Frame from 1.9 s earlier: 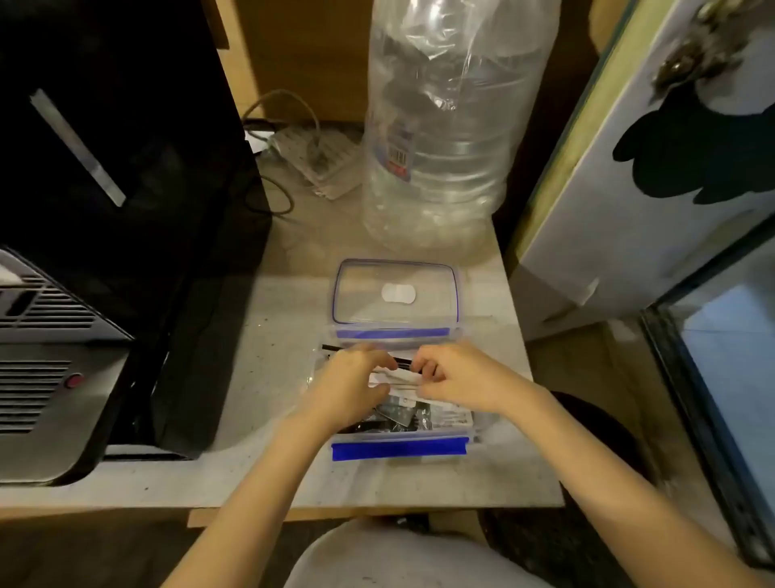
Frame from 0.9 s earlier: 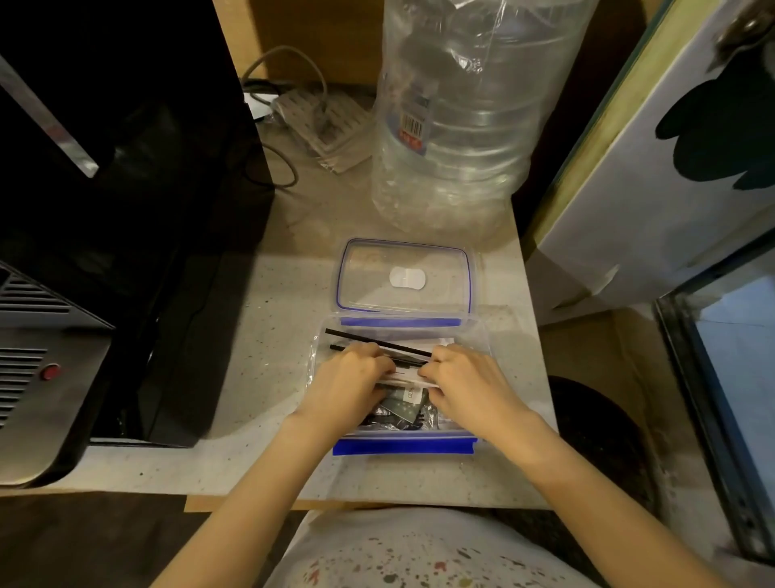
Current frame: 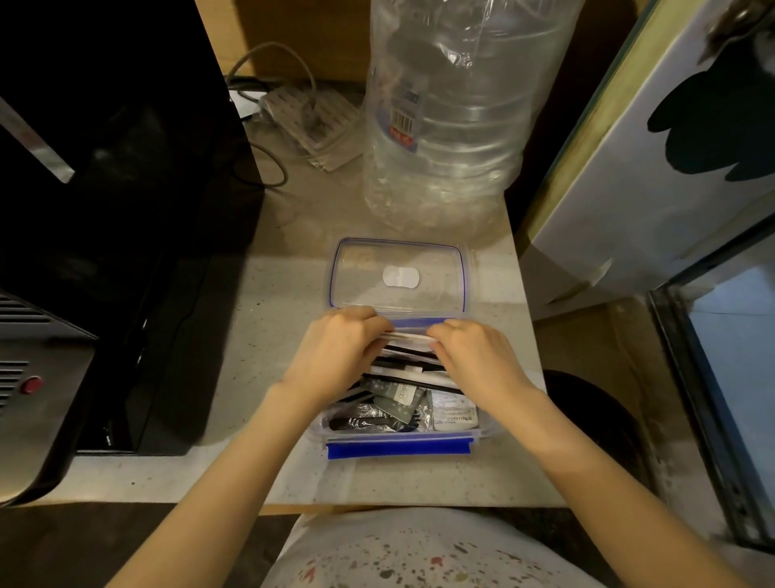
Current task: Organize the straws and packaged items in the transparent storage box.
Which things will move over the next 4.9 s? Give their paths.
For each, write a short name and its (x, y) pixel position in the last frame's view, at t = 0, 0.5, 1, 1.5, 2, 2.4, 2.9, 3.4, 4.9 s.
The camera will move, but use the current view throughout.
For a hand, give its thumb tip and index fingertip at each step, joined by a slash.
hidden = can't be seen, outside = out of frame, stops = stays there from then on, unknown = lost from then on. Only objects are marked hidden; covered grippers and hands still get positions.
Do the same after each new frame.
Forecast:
bunch of black straws: (402, 363) (402, 363) (398, 361) (398, 369) (400, 381) (397, 390) (395, 391) (393, 386) (390, 359)
left hand: (379, 347)/(386, 337) (375, 340)/(381, 344) (377, 346)/(390, 333) (366, 378)/(372, 369) (370, 403)/(370, 392) (377, 376)/(381, 373) (376, 380)/(383, 377) (375, 377)/(381, 352) (364, 374)/(375, 358)
right hand: (435, 346)/(427, 339) (440, 377)/(431, 350) (426, 360)/(417, 356) (418, 374)/(413, 367) (423, 386)/(427, 389) (413, 375)/(413, 371) (418, 368)/(410, 358) (409, 368)/(413, 360) (399, 391)/(403, 384)

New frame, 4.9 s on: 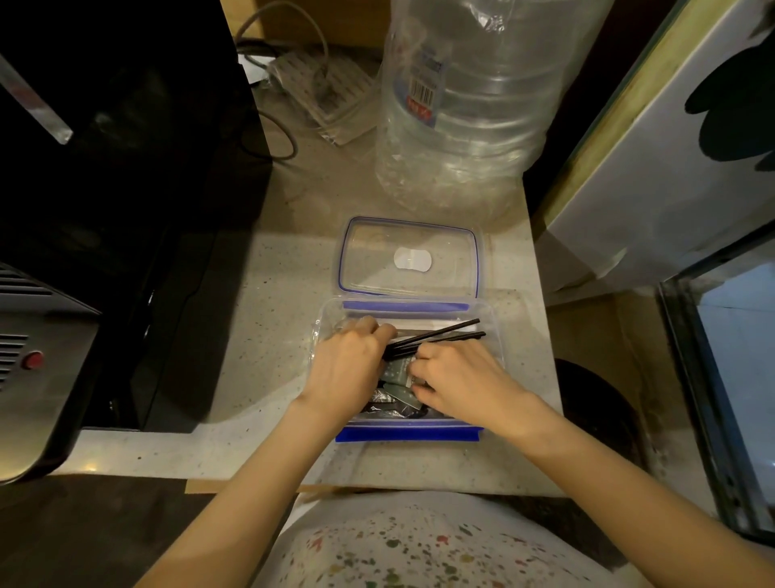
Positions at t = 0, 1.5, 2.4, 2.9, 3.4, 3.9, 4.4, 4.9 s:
bunch of black straws: (403, 346) (416, 347) (416, 347) (416, 347) (423, 346) (414, 360) (411, 367) (410, 370)
green and white packet: (400, 383) (426, 384) (460, 381) (463, 388) stops
left hand: (372, 358)/(385, 342) (424, 378)/(423, 360) (447, 385)/(440, 398) (436, 378)/(433, 388) (417, 359)/(423, 348) (380, 363)/(387, 359) (380, 359)/(395, 360) (384, 364)/(395, 369)
right hand: (408, 377)/(412, 369) (485, 385)/(475, 376) (449, 388)/(456, 364) (457, 397)/(451, 364) (449, 379)/(441, 353) (476, 386)/(460, 369) (440, 345)/(436, 348) (441, 340)/(441, 342)

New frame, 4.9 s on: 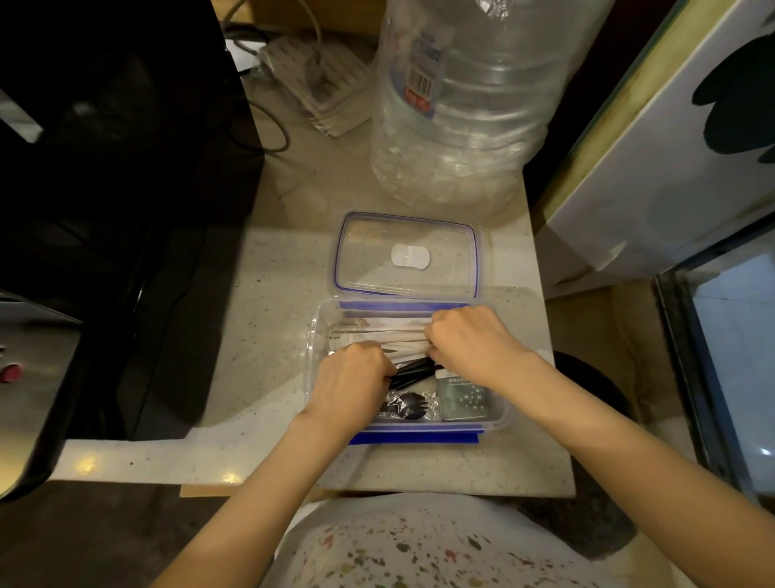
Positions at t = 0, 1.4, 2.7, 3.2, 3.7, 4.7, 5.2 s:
bunch of white paper-wrapped straws: (397, 336) (408, 324) (411, 333) (412, 333) (412, 333) (400, 332) (400, 332)
bunch of black straws: (408, 372) (412, 368) (412, 368) (412, 368) (412, 367) (420, 360) (422, 357)
left hand: (382, 365)/(393, 369) (362, 339)/(376, 319) (373, 370)/(381, 351) (370, 375)/(380, 359) (376, 352)/(382, 347) (407, 356)/(411, 347) (412, 363)/(414, 349)
right hand: (440, 339)/(439, 341) (481, 308)/(471, 295) (448, 358)/(440, 349) (446, 361)/(429, 367) (454, 358)/(439, 361) (459, 388)/(455, 368) (463, 379)/(450, 359)

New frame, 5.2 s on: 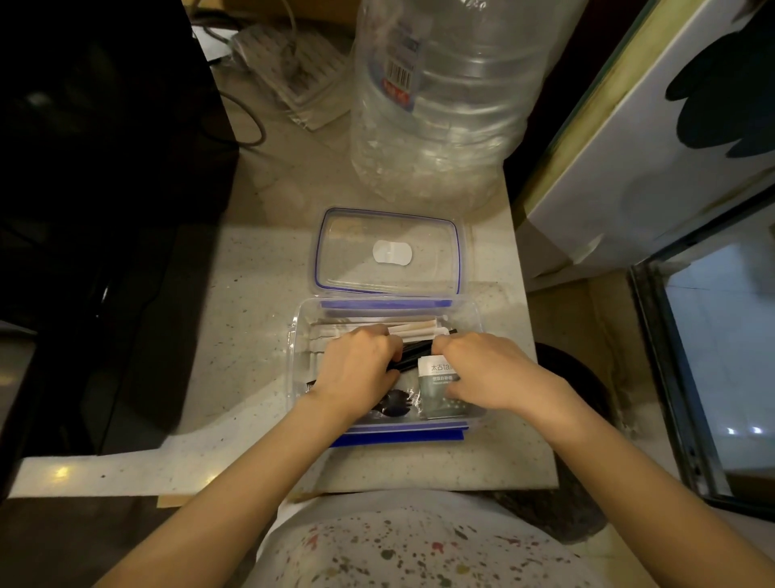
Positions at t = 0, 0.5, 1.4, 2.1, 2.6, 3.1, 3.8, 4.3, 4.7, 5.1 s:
bunch of black straws: (406, 355) (406, 351) (398, 359) (389, 364) (379, 368) (375, 364) (388, 362) stops
left hand: (396, 361)/(398, 347) (406, 354)/(401, 344) (383, 364)/(386, 347) (377, 367)/(369, 353) (361, 360)/(365, 358) (351, 391)/(353, 380) (360, 362)/(362, 347) (358, 361)/(356, 363) (369, 365)/(358, 360) (360, 362)/(360, 353)
right hand: (447, 376)/(434, 356) (447, 361)/(438, 357) (414, 357)/(404, 350) (405, 365)/(391, 348) (396, 363)/(387, 353) (383, 400)/(384, 380) (425, 338)/(414, 328) (413, 350)/(405, 350) (413, 353)/(404, 352) (405, 358)/(402, 348)

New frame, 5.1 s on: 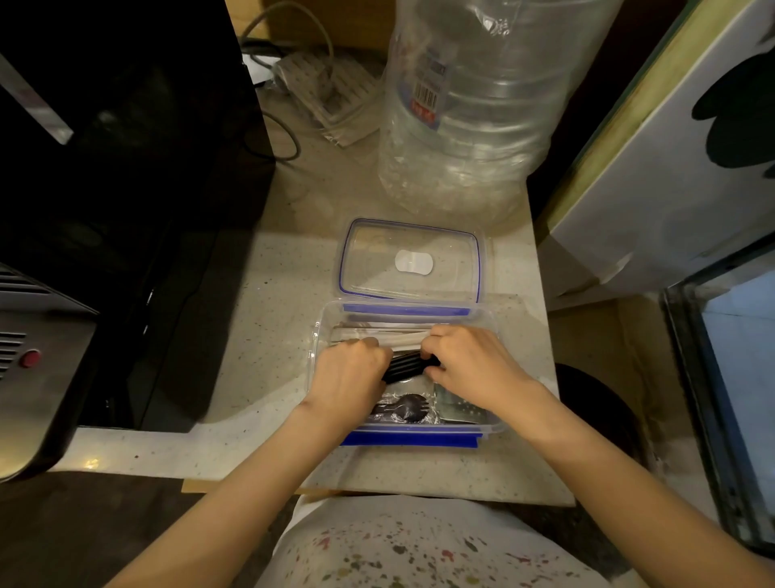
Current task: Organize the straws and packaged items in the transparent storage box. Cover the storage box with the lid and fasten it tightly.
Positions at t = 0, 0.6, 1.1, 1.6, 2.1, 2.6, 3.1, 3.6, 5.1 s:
clear lid with blue rim: (412, 262) (412, 262) (412, 262) (412, 262) (412, 262) (412, 262) (412, 262) (414, 262) (419, 353)
left hand: (378, 365)/(378, 357) (364, 345)/(368, 336) (357, 339)/(363, 334) (367, 344)/(373, 341) (425, 384)/(418, 370) (437, 374)/(428, 377) (438, 381)/(432, 383) (332, 260)/(323, 247) (326, 342)/(316, 326)
right hand: (421, 363)/(419, 353) (428, 337)/(425, 335) (440, 355)/(433, 343) (446, 313)/(437, 306) (455, 392)/(464, 380) (474, 376)/(453, 369) (472, 371)/(450, 364) (493, 273)/(491, 265) (505, 342)/(528, 327)

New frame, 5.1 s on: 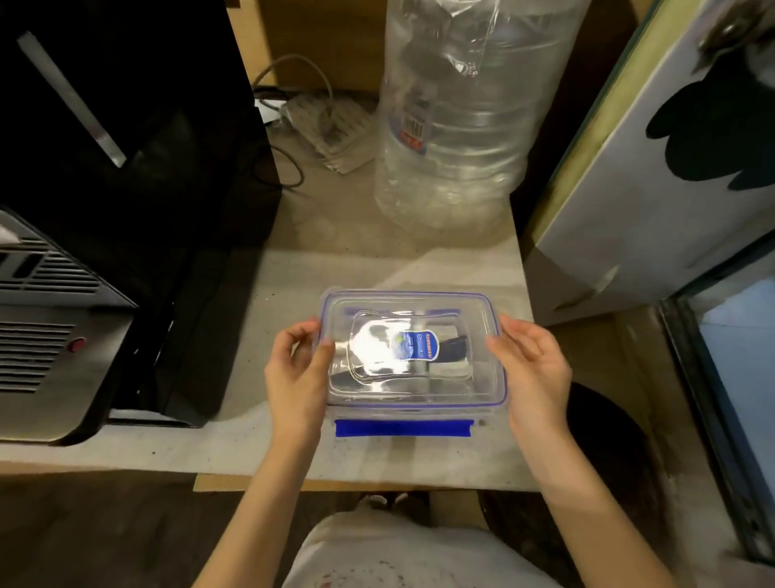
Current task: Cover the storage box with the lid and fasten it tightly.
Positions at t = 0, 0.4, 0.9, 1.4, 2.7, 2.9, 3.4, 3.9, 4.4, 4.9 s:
left hand: (328, 338)/(319, 324) (325, 344)/(319, 332) (323, 342)/(307, 317) (323, 345)/(311, 319) (385, 422)/(384, 383) (385, 420)/(384, 386) (392, 415)/(386, 388) (402, 303)/(382, 276) (396, 309)/(375, 285) (391, 301)/(377, 291)
right hand: (490, 335)/(509, 319) (481, 339)/(494, 325) (482, 340)/(496, 324) (479, 344)/(489, 316) (434, 423)/(421, 384) (433, 421)/(421, 384) (430, 413)/(419, 389) (416, 310)/(428, 274) (413, 308)/(425, 281) (416, 303)/(420, 294)

